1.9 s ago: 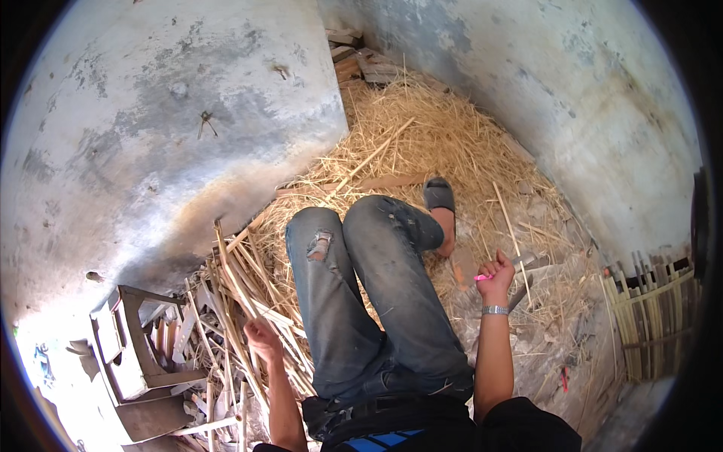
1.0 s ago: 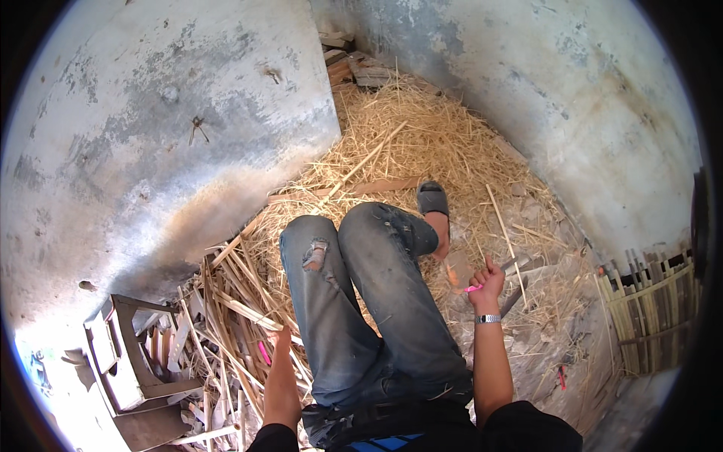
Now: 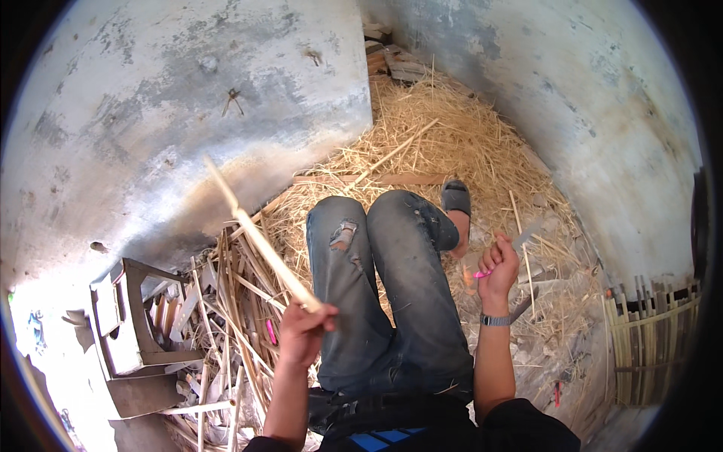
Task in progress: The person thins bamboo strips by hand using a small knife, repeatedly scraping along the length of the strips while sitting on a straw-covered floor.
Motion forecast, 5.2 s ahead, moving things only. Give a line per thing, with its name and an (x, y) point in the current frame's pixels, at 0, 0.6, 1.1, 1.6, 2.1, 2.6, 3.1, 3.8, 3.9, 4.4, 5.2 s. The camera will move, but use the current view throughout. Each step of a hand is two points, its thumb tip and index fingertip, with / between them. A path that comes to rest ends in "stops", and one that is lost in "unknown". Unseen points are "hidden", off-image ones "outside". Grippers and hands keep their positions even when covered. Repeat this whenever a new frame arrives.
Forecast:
small knife with pink handle: (505, 251) (442, 259) (447, 257) (436, 296) (475, 297) hidden hidden (473, 309) stops
long dark machete: (522, 307) (522, 307) (522, 307) (522, 307) (522, 307) (522, 307) (561, 276) (627, 202) (569, 183) (394, 222) (392, 229)
wide flat bamboo strip: (262, 243) (418, 170) (416, 171) (334, 182) (230, 120) (370, 176) (379, 172) (369, 186) (367, 189) (374, 175) (367, 181)
left hand: (321, 309)/(320, 302) (423, 342)/(421, 323) (413, 331)/(409, 306) (315, 134)/(329, 107) (190, 86)/(219, 71) (370, 170)/(370, 168) (368, 121)/(372, 119) (335, 126)/(350, 150) (334, 125)/(346, 151) (342, 117)/(356, 144) (327, 122)/(347, 136)
right hand: (500, 239)/(494, 232) (419, 285)/(417, 270) (422, 281)/(419, 270) (415, 298)/(413, 287) (470, 302)/(479, 297) (473, 346)/(481, 351) (495, 330)/(492, 333) (574, 252)/(579, 236) (526, 237)/(526, 239) (406, 248)/(399, 274) (411, 259)/(411, 285)

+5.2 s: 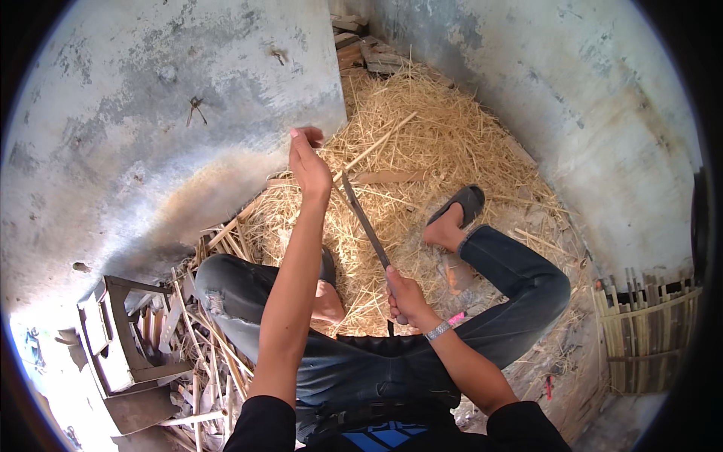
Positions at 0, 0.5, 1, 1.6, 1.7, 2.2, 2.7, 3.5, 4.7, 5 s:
long dark machete: (371, 234) (368, 235) (489, 155) (369, 242) (372, 241) (396, 186) (381, 227) (391, 222) (381, 241) (390, 215)
wide flat bamboo strip: (338, 192) (333, 186) (347, 187) (335, 184) (338, 183) (349, 163) (359, 172) (353, 166) (358, 164) (328, 167)
left hand: (294, 128)/(317, 141) (319, 155)/(311, 134) (337, 148)/(334, 125) (327, 156)/(316, 148) (329, 144)/(321, 132) (344, 129)/(339, 113) (354, 143)/(349, 129) (348, 140)/(336, 126) (349, 133)/(342, 119) (311, 139)/(302, 127)
right hand: (391, 267)/(392, 294) (386, 276)/(392, 300) (450, 253)/(419, 269) (388, 279)/(393, 302) (388, 283)/(394, 303) (415, 230)/(399, 260) (393, 264)/(392, 291) (409, 242)/(405, 267) (387, 259)/(381, 277) (391, 253)/(385, 274)

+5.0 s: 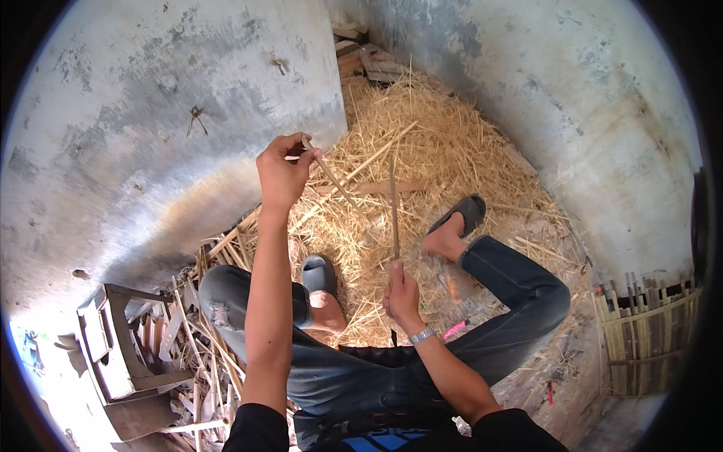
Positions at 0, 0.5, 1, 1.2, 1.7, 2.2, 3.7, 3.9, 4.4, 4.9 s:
long dark machete: (394, 226) (381, 240) (388, 248) (383, 221) (392, 240) (390, 221) (473, 220) (634, 258) (548, 305) (509, 313)
wide flat bamboo strip: (333, 179) (337, 178) (342, 181) (334, 181) (335, 186) (336, 192) (335, 201) (333, 204) (163, 123) (326, 223)
left hand: (317, 150)/(308, 138) (315, 155)/(304, 145) (313, 154)/(302, 144) (306, 158)/(295, 149) (302, 162)/(292, 152) (297, 155)/(295, 143) (319, 169)/(310, 160) (324, 187)/(321, 182) (116, 141)/(125, 112) (193, 317)/(202, 295)
right hand: (395, 264)/(389, 285) (387, 269)/(384, 293) (387, 277)/(381, 291) (384, 270)/(384, 275) (389, 272)/(390, 284) (390, 266)/(385, 286) (468, 277)/(446, 293) (596, 299)/(572, 286) (537, 316)/(527, 327) (457, 330)/(470, 324)

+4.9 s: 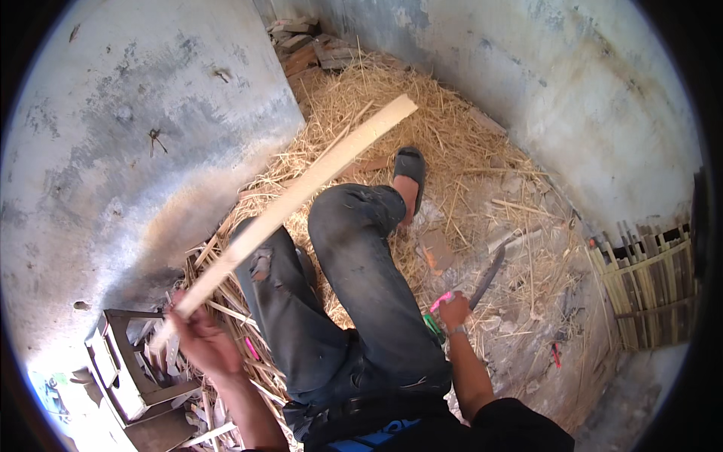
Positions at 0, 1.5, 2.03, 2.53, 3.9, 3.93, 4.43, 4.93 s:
small knife with pink handle: (443, 302) (344, 268) (340, 257) (347, 204) hidden hidden (377, 145) (369, 203)
wide flat bamboo strip: (277, 212) (333, 264) (335, 264) (326, 270) (348, 316) (345, 317) (341, 293) (342, 289)
left hand: (169, 317)/(175, 297) (320, 293)/(327, 306) (328, 289)/(338, 302) (319, 293)/(328, 307) (326, 349)/(332, 366) (321, 352)/(328, 369) (321, 335)/(330, 346) (323, 331)/(332, 341)
right hand: (444, 301)/(458, 293) (355, 273)/(383, 276) (349, 265)/(379, 263) (355, 211)/(384, 207) (437, 118)/(445, 137) (439, 118)/(447, 137) (405, 152)/(403, 177) (363, 222)/(376, 232)

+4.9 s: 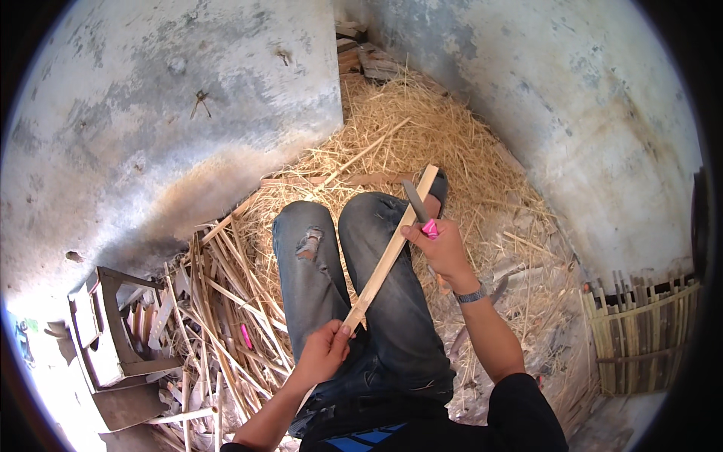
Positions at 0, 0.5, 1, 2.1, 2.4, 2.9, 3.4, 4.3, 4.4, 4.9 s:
small knife with pink handle: (420, 211) (445, 281) (464, 311) (385, 255) (387, 317) (446, 243) (395, 259) (380, 230) (375, 239) (406, 196)
wide flat bamboo strip: (371, 289) (367, 287) (397, 283) (377, 251) (345, 235) (379, 252) (375, 260) (367, 277) (367, 275) (358, 284)
left hand: (347, 327)/(351, 339) (347, 321)/(353, 334) (380, 306)/(386, 319) (367, 279)/(374, 292) (346, 256)/(358, 267) (363, 284)/(369, 298) (364, 285)/(368, 299) (359, 296)/(365, 308) (359, 296)/(365, 308) (350, 305)/(356, 319)
right hand: (406, 228)/(414, 240) (421, 297)/(428, 301) (452, 320)/(449, 322) (385, 253)/(395, 257) (375, 297)/(389, 306) (446, 246)/(440, 248) (392, 262)/(411, 264) (393, 235)/(409, 230) (387, 251)/(405, 246) (411, 210)/(428, 217)

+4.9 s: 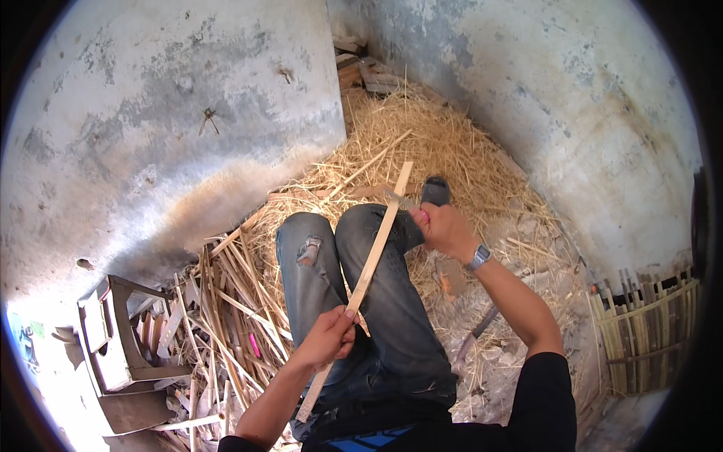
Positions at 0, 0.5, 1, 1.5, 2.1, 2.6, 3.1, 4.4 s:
small knife with pink handle: (404, 205) (388, 224) (446, 190) (422, 200) (403, 246) (428, 195) (405, 214) (388, 228)
wide flat bamboo strip: (360, 289) (356, 295) (365, 304) (365, 305) (369, 298) (379, 277) (375, 284) (378, 274)
left hand: (352, 309)/(358, 323) (346, 322)/(351, 335) (330, 351)/(336, 364) (338, 347)/(343, 360) (346, 338)/(350, 350) (358, 314)/(361, 327) (363, 311)/(362, 323) (367, 302)/(369, 314)
right hand: (410, 218)/(427, 224) (405, 217)/(418, 222) (447, 182)/(446, 196) (433, 206)/(431, 223) (414, 252)/(421, 272) (439, 203)/(438, 227) (415, 220)/(421, 244) (401, 233)/(400, 248)

